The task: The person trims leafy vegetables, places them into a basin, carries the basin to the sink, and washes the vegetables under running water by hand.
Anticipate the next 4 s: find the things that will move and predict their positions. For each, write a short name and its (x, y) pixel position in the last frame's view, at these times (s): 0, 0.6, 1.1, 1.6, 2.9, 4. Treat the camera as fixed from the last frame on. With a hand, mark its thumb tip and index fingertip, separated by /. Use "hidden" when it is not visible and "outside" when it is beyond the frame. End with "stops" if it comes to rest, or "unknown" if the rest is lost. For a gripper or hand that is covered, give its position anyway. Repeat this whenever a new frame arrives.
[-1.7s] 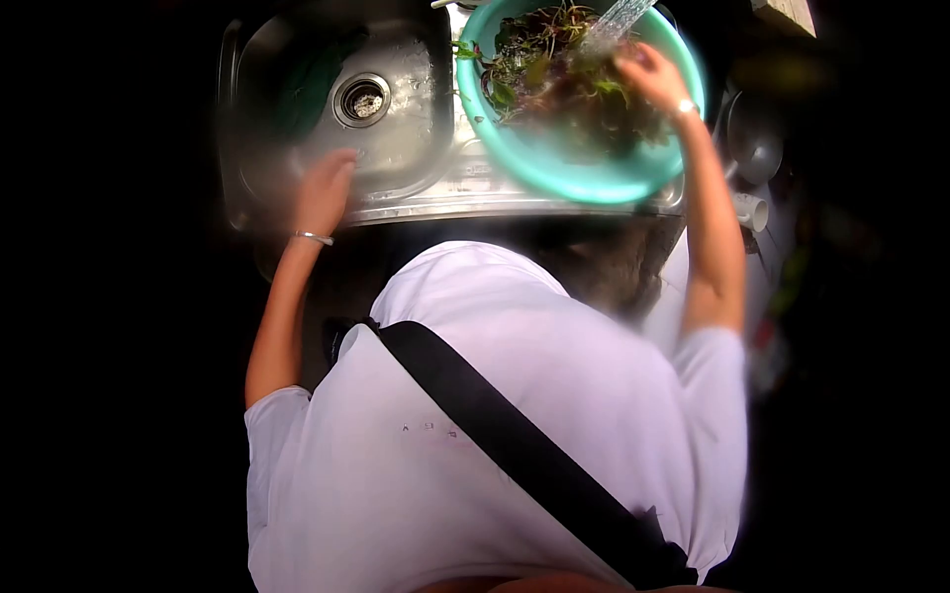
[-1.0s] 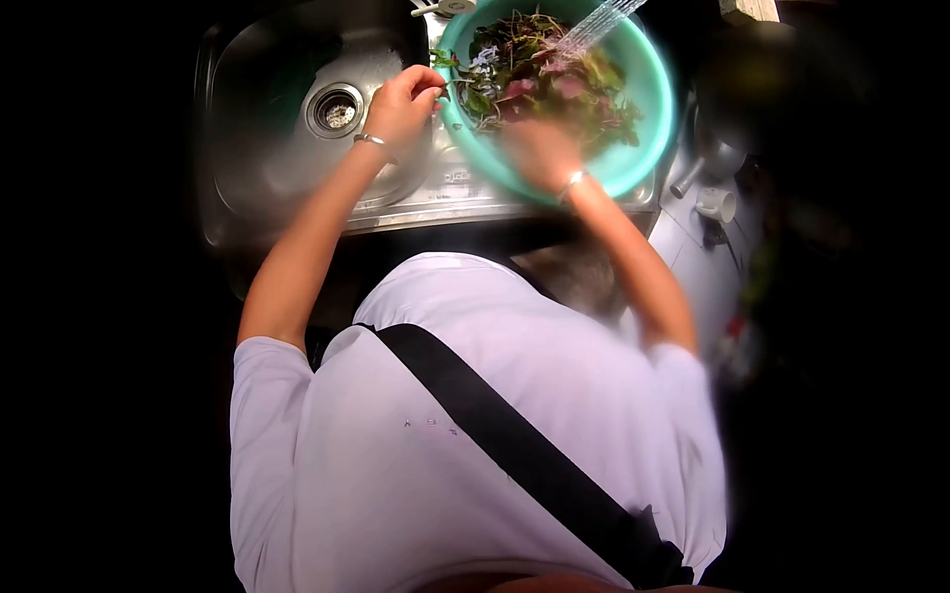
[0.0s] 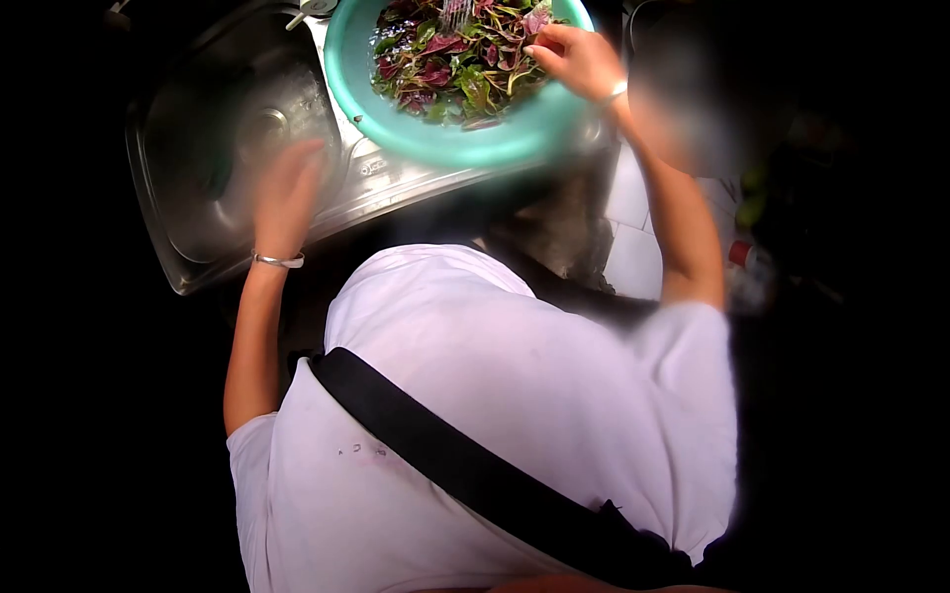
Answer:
bunch of green and purple leafy vegetables: (460, 56) (491, 49) (531, 38) (530, 42) (447, 44) (437, 41)
left hand: (314, 163)/(319, 145) (440, 106)/(450, 90) (493, 102)/(497, 93) (446, 37)/(440, 28) (300, 124)/(298, 109) (268, 163)/(264, 146)
right hand: (522, 52)/(537, 50) (533, 112)/(534, 110) (547, 115)/(548, 108) (537, 103)/(534, 90) (534, 38)/(531, 11) (410, 65)/(399, 29)

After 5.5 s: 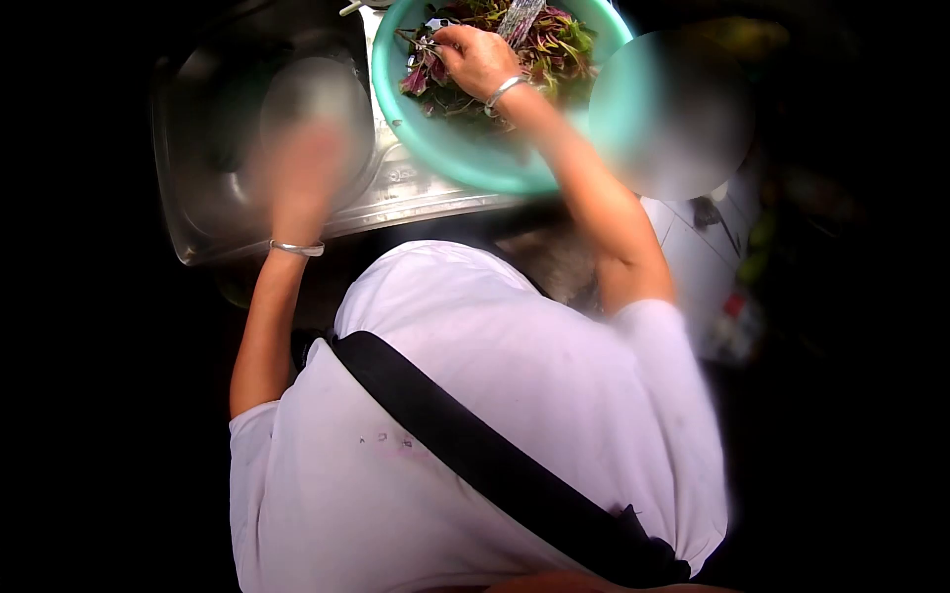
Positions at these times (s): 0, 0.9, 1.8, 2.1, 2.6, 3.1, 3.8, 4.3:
bunch of green and purple leafy vegetables: (497, 59) (526, 51) (556, 67) (529, 74) (530, 82) (517, 71) (512, 79) (506, 79)
left hand: (329, 150)/(330, 131) (411, 67)/(405, 55) (491, 90)/(487, 80) (452, 79)/(453, 34) (371, 103)/(371, 73) (350, 137)/(350, 109) (345, 156)/(345, 128) (335, 170)/(334, 143)
right hand: (443, 50)/(442, 39) (437, 72)/(431, 66) (541, 93)/(536, 93) (580, 92)/(596, 69) (500, 63)/(499, 40) (511, 119)/(508, 86) (562, 123)/(557, 106) (512, 152)/(506, 143)

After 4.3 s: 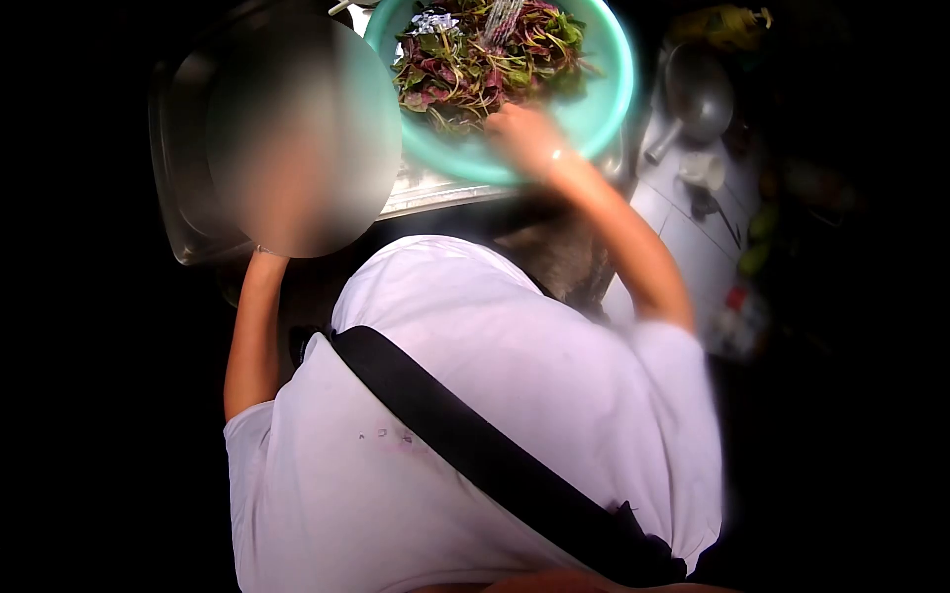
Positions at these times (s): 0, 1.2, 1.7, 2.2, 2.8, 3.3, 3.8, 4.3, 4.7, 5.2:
bunch of green and purple leafy vegetables: (487, 65) (473, 56) (500, 41) (528, 30) (542, 26) (545, 30) (544, 27) (531, 22) (560, 34) (557, 33)
left hand: (319, 157)/(318, 132) (332, 137)/(333, 115) (477, 53)/(501, 1) (520, 54)/outside (536, 48)/(537, 4) (539, 48)/(543, 7) (540, 46)/(542, 3) (525, 44)/(529, 5) (539, 18)/outside (542, 56)/(544, 3)
right hand: (496, 136)/(490, 128) (478, 57)/(488, 16) (514, 53)/(512, 43) (535, 29)/outside (549, 23)/outside (548, 25)/outside (545, 23)/outside (535, 22)/outside (548, 23)/outside (554, 22)/outside

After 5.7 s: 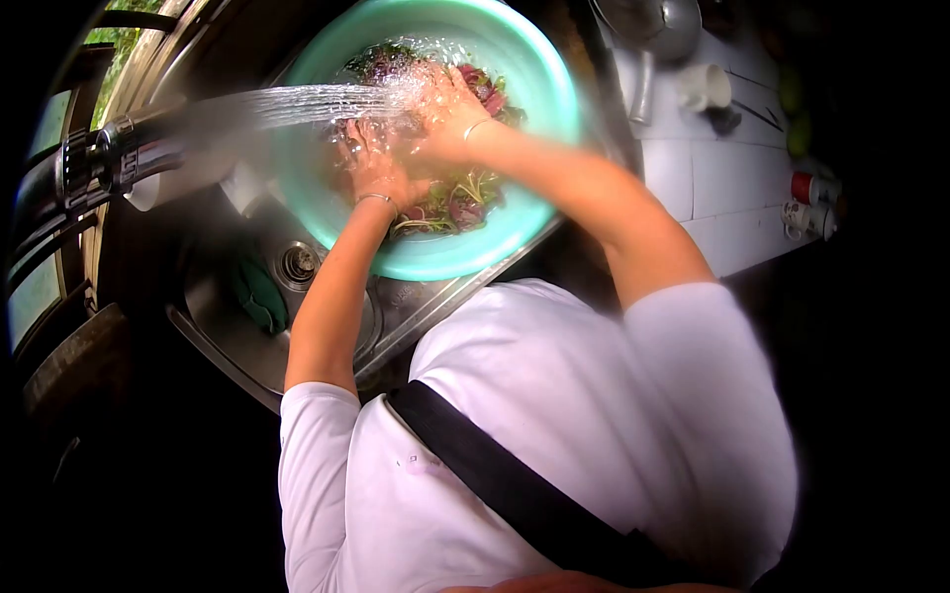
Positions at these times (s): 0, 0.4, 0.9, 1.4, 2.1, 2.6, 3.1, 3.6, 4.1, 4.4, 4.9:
bunch of green and purple leafy vegetables: (427, 141) (420, 143) (417, 146) (407, 149) (405, 157) stops
left hand: (427, 184)/(392, 118) (428, 182)/(395, 125) (426, 188)/(402, 131) (425, 190)/(385, 130) (421, 188)/(379, 130) (421, 185)/(384, 134) (423, 181)/(380, 129) (424, 187)/(391, 138) (427, 192)/(386, 137) (425, 190)/(384, 134) (424, 191)/(391, 142)
right hand: (418, 138)/(403, 92) (417, 143)/(403, 98) (413, 145)/(397, 97) (406, 150)/(393, 105) (406, 153)/(389, 103) stops

